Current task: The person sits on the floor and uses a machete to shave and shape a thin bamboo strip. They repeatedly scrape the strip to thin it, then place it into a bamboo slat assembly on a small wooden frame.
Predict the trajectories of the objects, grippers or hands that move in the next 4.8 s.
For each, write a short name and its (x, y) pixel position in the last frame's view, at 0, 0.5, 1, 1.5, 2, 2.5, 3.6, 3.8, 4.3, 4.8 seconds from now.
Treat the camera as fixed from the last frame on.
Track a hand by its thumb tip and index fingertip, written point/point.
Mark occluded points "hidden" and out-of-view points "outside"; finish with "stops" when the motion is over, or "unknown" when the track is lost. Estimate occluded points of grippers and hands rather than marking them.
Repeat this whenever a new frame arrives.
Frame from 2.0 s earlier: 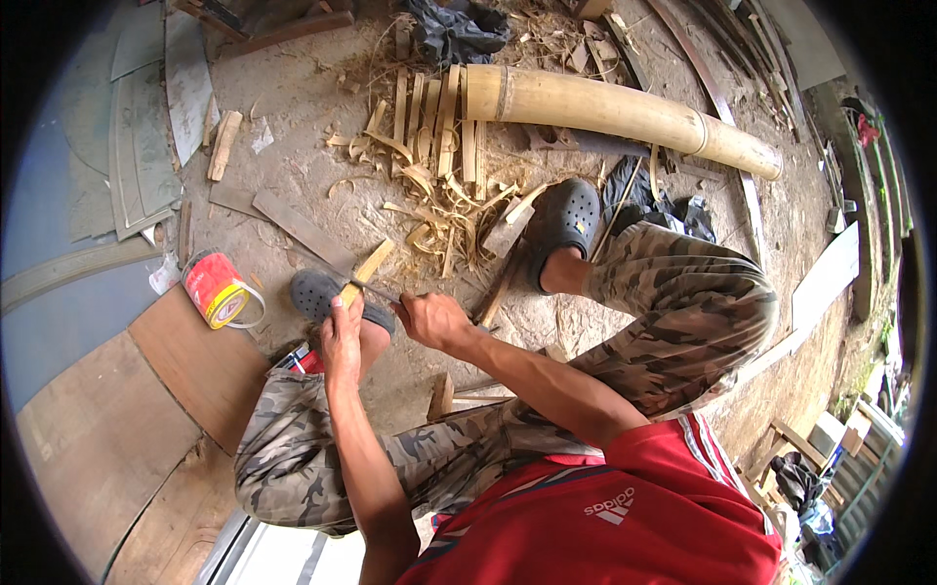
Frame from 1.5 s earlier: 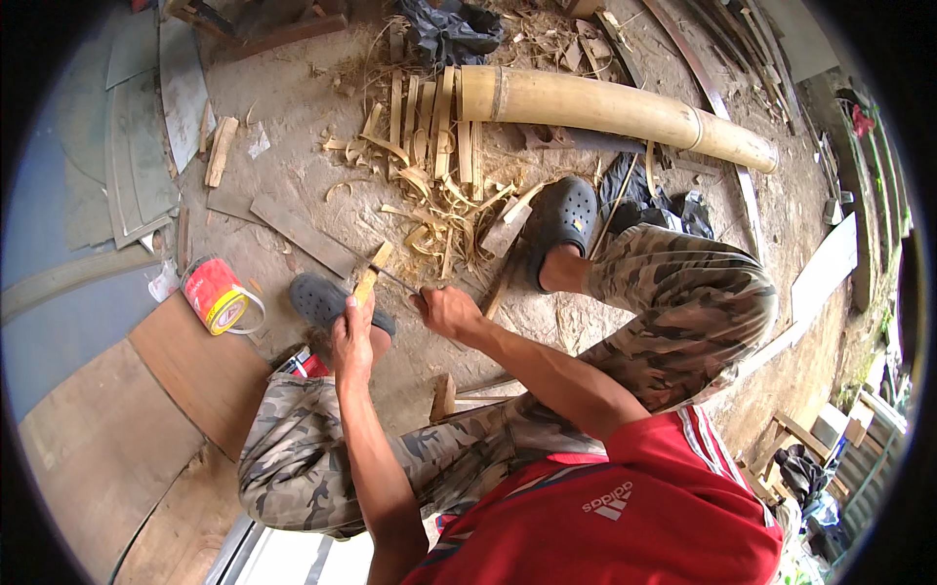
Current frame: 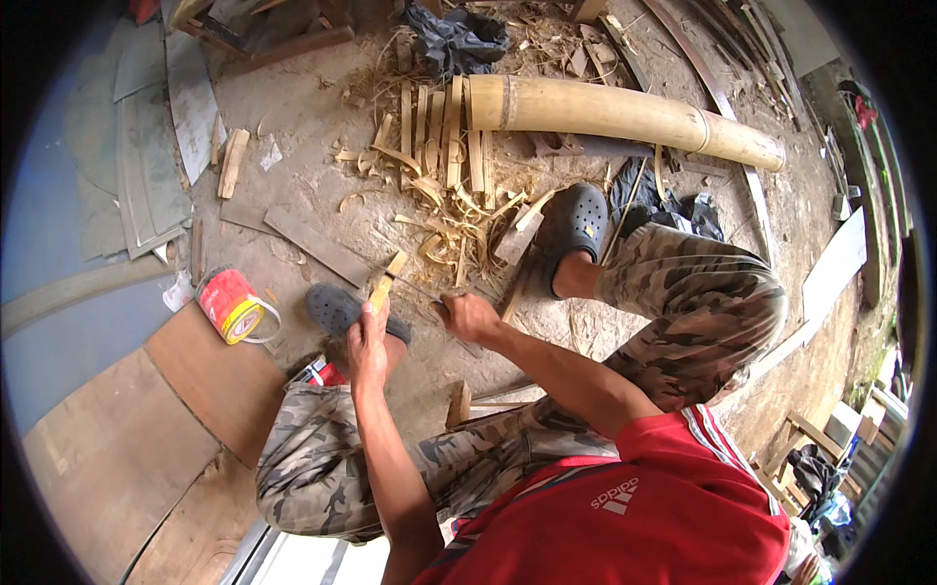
machete: (408, 285) (452, 289) (417, 285) (378, 296) (385, 300) (383, 306) (402, 290) (395, 293) (411, 280) (409, 289)
thin bamboo strip: (382, 288) (418, 285) (396, 290) (384, 292) stops
left hand: (362, 305)/(383, 299) (430, 309)/(420, 296) (388, 307)/(401, 308) (364, 311)/(387, 304) (361, 313)/(384, 304) (352, 312)/(374, 305) stops
right hand: (436, 306)/(450, 308) (459, 302)/(473, 306) (429, 311)/(443, 311) (408, 318)/(424, 319) (412, 318)/(428, 319) (413, 323)/(428, 320) (428, 313)/(440, 311) (427, 318)/(437, 314) (438, 302)/(448, 301) (436, 306)/(448, 305)

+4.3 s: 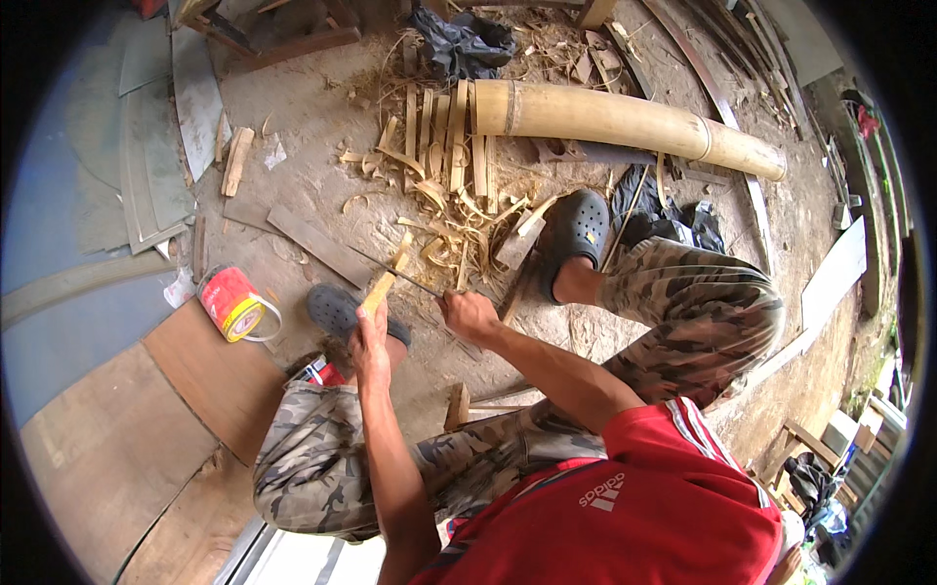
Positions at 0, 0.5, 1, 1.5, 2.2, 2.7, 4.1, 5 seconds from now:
machete: (411, 282) (409, 290) (423, 290) (446, 280) (513, 168) (554, 185) (598, 189) (647, 176)
thin bamboo strip: (382, 287) (379, 289) (380, 291) (361, 277) (360, 249) (367, 282) (418, 263) (541, 261)
left hand: (353, 308)/(373, 300) (352, 309)/(373, 305) (352, 308)/(374, 299) (316, 295)/(330, 281) (308, 255)/(317, 235) (301, 289)/(298, 259) (374, 275)/(337, 242) (469, 329)/(486, 312)
right hand: (438, 304)/(448, 303) (436, 308)/(448, 307) (442, 306)/(453, 308) (463, 301)/(477, 312) (513, 263)/(518, 251) (526, 309)/(529, 295) (574, 233)/(568, 245) (612, 204)/(600, 181)

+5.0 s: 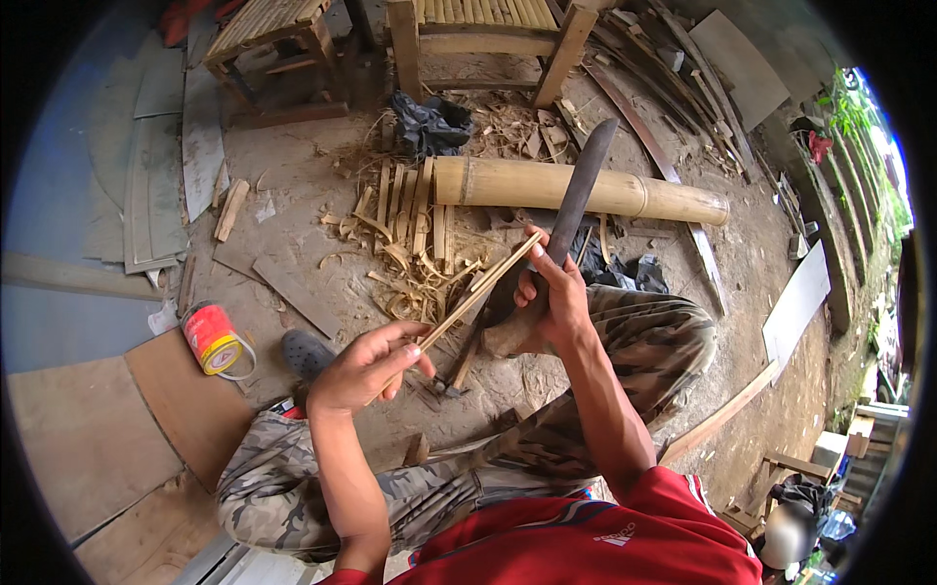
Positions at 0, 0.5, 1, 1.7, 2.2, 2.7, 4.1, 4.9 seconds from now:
machete: (565, 222) (415, 315) (434, 294) (471, 225) (488, 217) (481, 241) (443, 272) (447, 254)
thin bamboo strip: (477, 294) (441, 249) (452, 254) (476, 260) (481, 293) (471, 308) (445, 305) (453, 309)
left hand: (416, 344)/(432, 336) (407, 299)/(421, 273) (432, 307)/(437, 279) (453, 301)/(465, 274) (459, 334)/(473, 306) (446, 350)/(462, 323) (423, 341)/(445, 332) (434, 342)/(452, 360)
right hand: (536, 247)/(529, 231) (470, 317)/(477, 318) (472, 286)/(484, 293) (496, 251)/(500, 258) (506, 249)/(507, 252) (507, 273)/(508, 272) (480, 302)/(481, 294) (484, 293)/(484, 282)

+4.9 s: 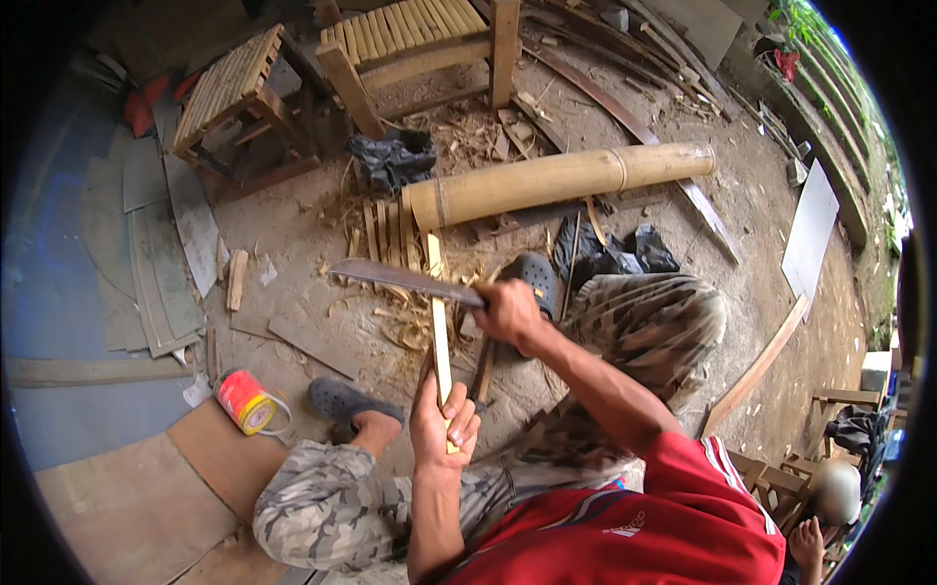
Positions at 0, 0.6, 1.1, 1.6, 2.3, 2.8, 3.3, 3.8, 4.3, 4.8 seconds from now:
machete: (432, 287) (421, 351) (432, 348) (438, 341) (423, 319) (450, 279) (466, 273) (524, 243) (540, 215) (413, 382)
thin bamboo strip: (441, 339) (436, 355) (443, 361) (443, 370) (423, 336) (367, 321) (343, 335) (392, 342) (466, 342) (426, 331)
left hand: (430, 374)/(449, 387) (428, 388)/(439, 406) (431, 393)/(440, 410) (434, 406)/(442, 424) (401, 369)/(424, 367) (394, 366)/(388, 337) (379, 354)/(352, 332) (312, 378)/(299, 367) (439, 403)/(461, 406) (437, 398)/(438, 393)
right hand: (476, 314)/(473, 304) (473, 323)/(473, 315) (479, 313)/(477, 304) (479, 311)/(479, 303) (465, 331)/(472, 325) (453, 348)/(468, 363) (456, 357)/(458, 352) (497, 284)/(499, 298) (511, 265)/(518, 288) (470, 358)/(476, 354)

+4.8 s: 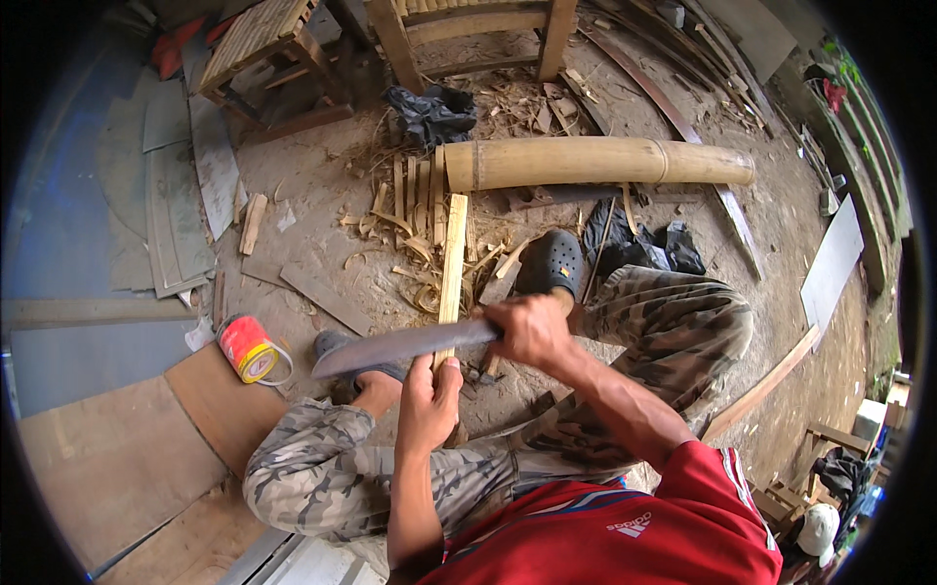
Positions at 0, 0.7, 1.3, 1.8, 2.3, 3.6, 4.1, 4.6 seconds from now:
machete: (429, 339) (460, 265) (436, 339) (444, 340) (456, 324) (504, 216) (559, 149) (606, 25)
thin bamboo strip: (451, 287) (448, 297) (445, 303) (451, 306) (462, 307) (418, 272) (514, 179) (570, 49)
left hand: (454, 360)/(455, 355) (457, 370)/(458, 344) (455, 361)/(458, 337) (461, 359)/(466, 340) (470, 364)/(474, 342) (411, 321)/(439, 337) (508, 234)/(537, 268) (567, 86)/(578, 106)
right hand: (492, 322)/(498, 319) (504, 299)/(501, 288) (496, 322)/(495, 312) (501, 319)/(500, 314) (515, 307)/(512, 295) (519, 254)/(533, 273) (519, 213)/(523, 206) (572, 53)/(577, 57)

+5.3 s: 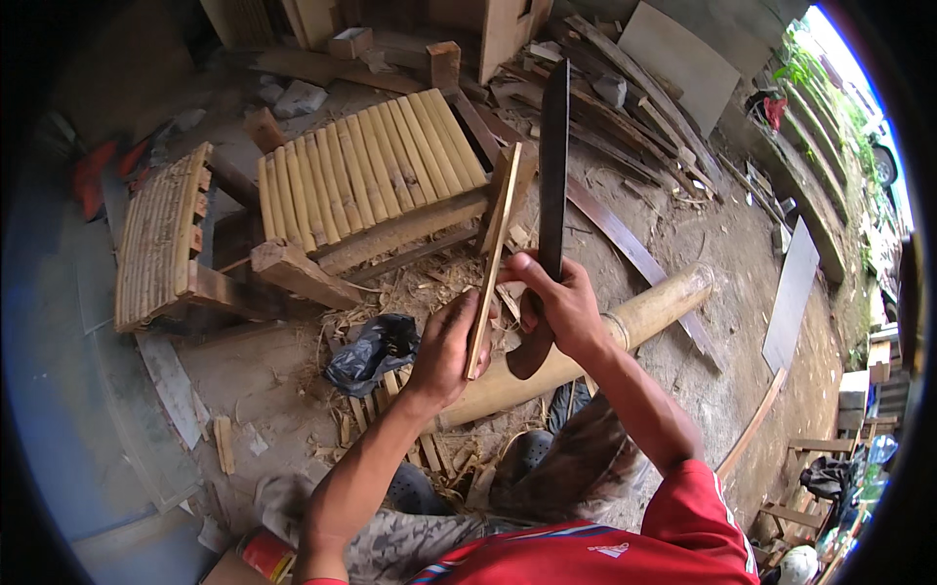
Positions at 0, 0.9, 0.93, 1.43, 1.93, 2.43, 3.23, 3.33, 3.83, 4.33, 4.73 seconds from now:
machete: (550, 212) (414, 400) (411, 387) (418, 416) (418, 361) (434, 326) (484, 269) (468, 302) (464, 329) (501, 289) (536, 245)
thin bamboo strip: (493, 259) (414, 316) (416, 322) (416, 320) (430, 328) (428, 338) (384, 331) (367, 320) (329, 331) (338, 399) (431, 401)
left hand: (467, 295)/(498, 315) (395, 349)/(418, 352) (397, 355)/(419, 364) (406, 367)/(417, 392) (414, 368)/(428, 390) (405, 376)/(431, 356) (395, 384)/(408, 366) (395, 382)/(400, 365) (393, 393)/(402, 371) (310, 435)/(335, 381) (348, 454)/(356, 415)
right hand: (522, 259)/(511, 272) (460, 410)/(491, 378) (461, 400)/(492, 370) (468, 402)/(492, 369) (474, 377)/(494, 353) (480, 319)/(508, 313) (482, 338)/(498, 351) (465, 390)/(473, 390) (448, 417)/(449, 410) (468, 368)/(466, 358) (500, 318)/(489, 301)

